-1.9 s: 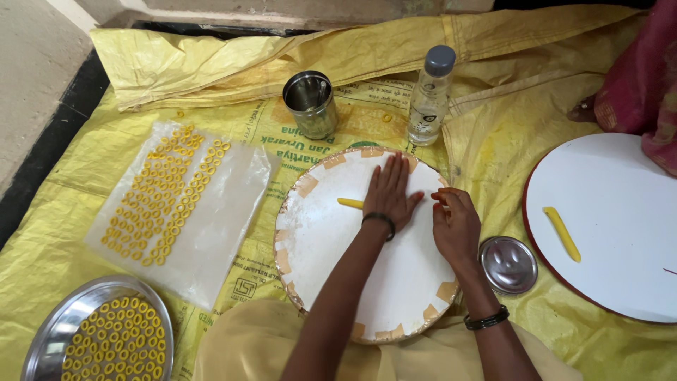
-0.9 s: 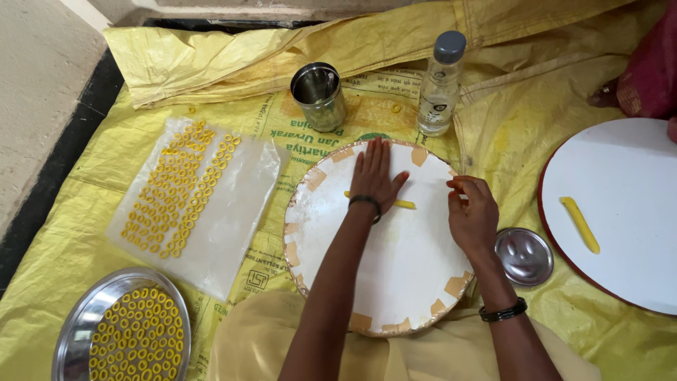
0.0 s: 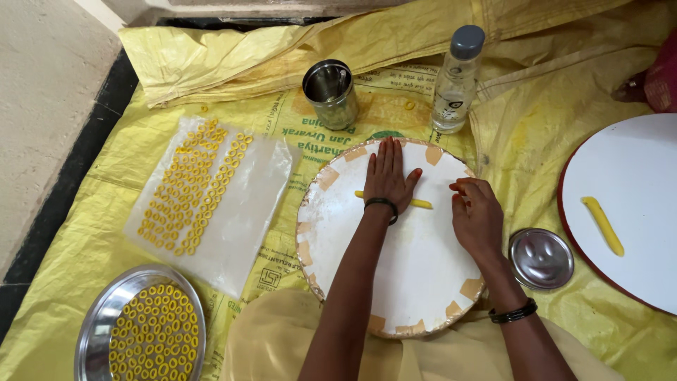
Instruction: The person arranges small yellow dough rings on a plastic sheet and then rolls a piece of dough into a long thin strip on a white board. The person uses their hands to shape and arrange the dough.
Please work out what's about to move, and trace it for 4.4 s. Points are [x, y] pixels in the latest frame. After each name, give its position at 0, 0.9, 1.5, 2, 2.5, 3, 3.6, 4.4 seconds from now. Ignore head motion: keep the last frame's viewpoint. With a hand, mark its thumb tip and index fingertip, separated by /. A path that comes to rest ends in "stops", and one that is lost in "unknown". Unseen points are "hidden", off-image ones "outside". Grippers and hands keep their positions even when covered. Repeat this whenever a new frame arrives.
yellow dough strip: [394, 200] [389, 209] [378, 254] [387, 200] [377, 248] [386, 202] [379, 243] [381, 236]
left hand: [424, 165]/[396, 133] [401, 179]/[376, 147] [383, 274]/[365, 234] [398, 157]/[369, 130] [389, 266]/[372, 224] [414, 162]/[383, 130] [418, 270]/[403, 224] [424, 257]/[412, 213]

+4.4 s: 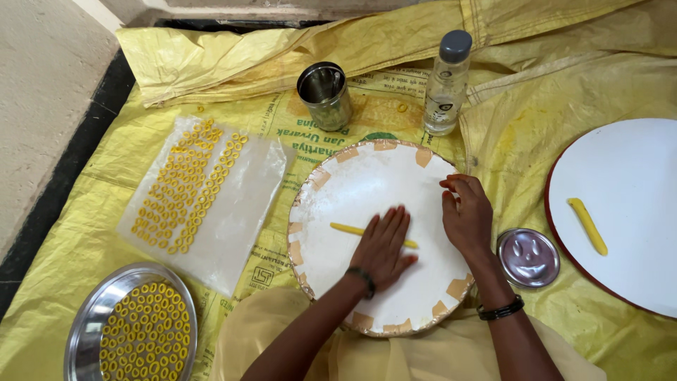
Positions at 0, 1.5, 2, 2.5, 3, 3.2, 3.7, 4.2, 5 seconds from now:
yellow dough strip: [374, 235] [380, 212] [377, 233] [382, 215] [382, 230] [378, 244] [386, 206] [380, 243] [384, 217]
left hand: [416, 256]/[404, 213] [443, 198]/[420, 161] [438, 259]/[428, 216] [449, 220]/[439, 177] [445, 245]/[424, 200] [434, 278]/[418, 230] [428, 173]/[402, 138] [416, 264]/[398, 219] [411, 192]/[389, 155]
right hand: [447, 193]/[444, 182] [456, 188]/[454, 179] [456, 187]/[453, 178] [459, 187]/[456, 177] [460, 185]/[457, 176] [460, 187]/[457, 178] [457, 189]/[454, 179] [456, 189]/[453, 180] [451, 189]/[448, 178]

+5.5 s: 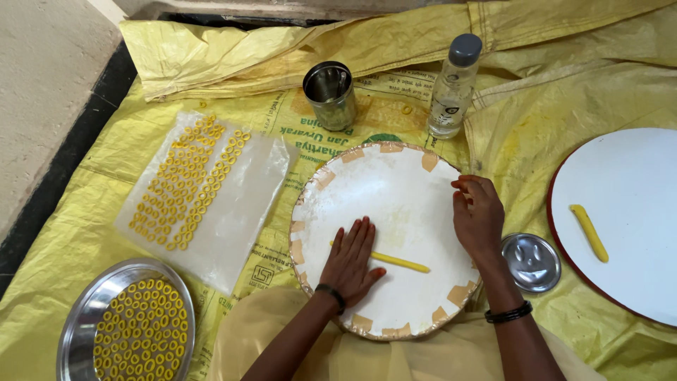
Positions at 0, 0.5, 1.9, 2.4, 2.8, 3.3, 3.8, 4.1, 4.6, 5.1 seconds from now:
yellow dough strip: [380, 257] [387, 214] [378, 248] [384, 211] [380, 243] [386, 221] [381, 249] [383, 241] [388, 229] [389, 235]
left hand: [385, 266]/[369, 222] [399, 176]/[377, 144] [390, 257]/[375, 213] [428, 177]/[402, 138] [422, 257]/[409, 210] [446, 202]/[426, 162] [442, 277]/[437, 235] [448, 255]/[439, 213] [463, 231]/[443, 185] [463, 246]/[449, 201]

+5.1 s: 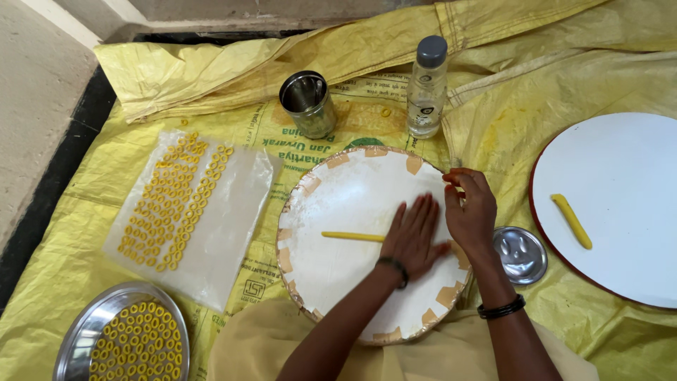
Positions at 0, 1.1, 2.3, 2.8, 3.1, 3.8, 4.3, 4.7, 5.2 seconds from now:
yellow dough strip: [378, 238] [378, 229] [382, 212] [375, 249] [380, 235] [377, 249] [386, 213] [380, 236] [378, 233]
left hand: [451, 243]/[434, 199] [418, 220]/[397, 180] [423, 174]/[395, 140] [384, 265]/[369, 223] [393, 233]/[376, 194] [386, 264]/[366, 220] [395, 187]/[372, 154] [369, 233]/[352, 195] [369, 228]/[351, 192]

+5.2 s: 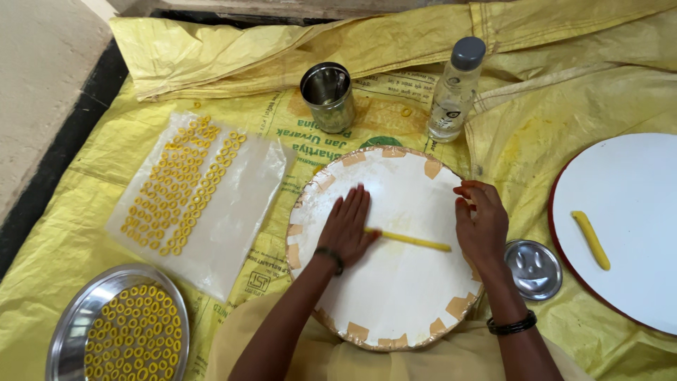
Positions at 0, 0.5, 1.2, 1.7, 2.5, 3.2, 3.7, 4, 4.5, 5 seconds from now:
yellow dough strip: [389, 235] [392, 217] [390, 221] [393, 219] [395, 218] [396, 218] [396, 218] [396, 218] [394, 219] [390, 218]
left hand: [381, 229]/[364, 191] [387, 192]/[367, 156] [415, 244]/[383, 193] [420, 242]/[383, 188] unknown
right hand: [460, 200]/[458, 189] [464, 198]/[461, 187] [503, 178]/[499, 170] [553, 269]/[549, 247] [549, 291]/[544, 270] [537, 291]/[533, 270] [543, 291]/[540, 270] [536, 278]/[533, 259] [558, 256]/[558, 236] [500, 198]/[486, 195]

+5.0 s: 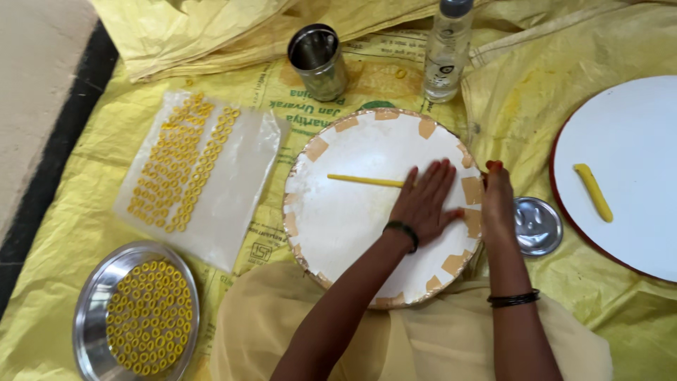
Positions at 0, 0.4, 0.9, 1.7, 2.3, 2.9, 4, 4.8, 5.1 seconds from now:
yellow dough strip: [388, 183] [389, 176] [387, 192] [381, 212] [390, 180] [381, 212] [386, 207] [384, 220] [387, 219]
left hand: [464, 211]/[451, 165] [469, 191]/[453, 148] [461, 220]/[447, 176] [441, 258]/[428, 212] [460, 172]/[437, 126] [418, 226]/[400, 179] [392, 194]/[371, 154] [389, 218]/[368, 177] [364, 196]/[343, 158]
right hand: [500, 155]/[487, 154] [499, 162]/[481, 161] [497, 162]/[474, 163] [496, 166]/[470, 166] [496, 168]/[473, 169] [495, 168]/[473, 168] [498, 165]/[477, 166] stops

